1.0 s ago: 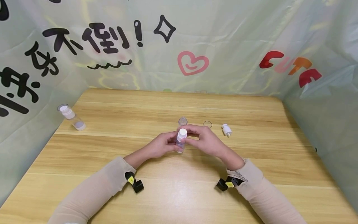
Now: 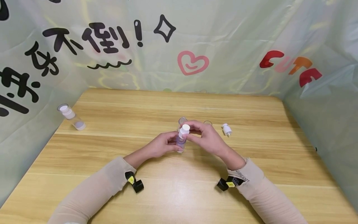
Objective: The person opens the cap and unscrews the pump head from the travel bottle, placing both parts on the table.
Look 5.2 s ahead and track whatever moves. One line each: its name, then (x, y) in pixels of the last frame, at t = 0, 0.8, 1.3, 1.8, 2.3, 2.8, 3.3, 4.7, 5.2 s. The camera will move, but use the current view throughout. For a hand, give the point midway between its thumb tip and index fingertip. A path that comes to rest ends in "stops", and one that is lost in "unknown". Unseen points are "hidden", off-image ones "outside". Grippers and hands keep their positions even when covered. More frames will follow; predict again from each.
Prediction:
white pump head: (185, 131) (189, 128) (195, 127) (203, 128) (212, 130) (220, 133) (226, 137) (234, 144) (233, 144)
right hand: (185, 132) (190, 128) (195, 128) (203, 129) (212, 130) (221, 132) (228, 136) (234, 143) (234, 142)

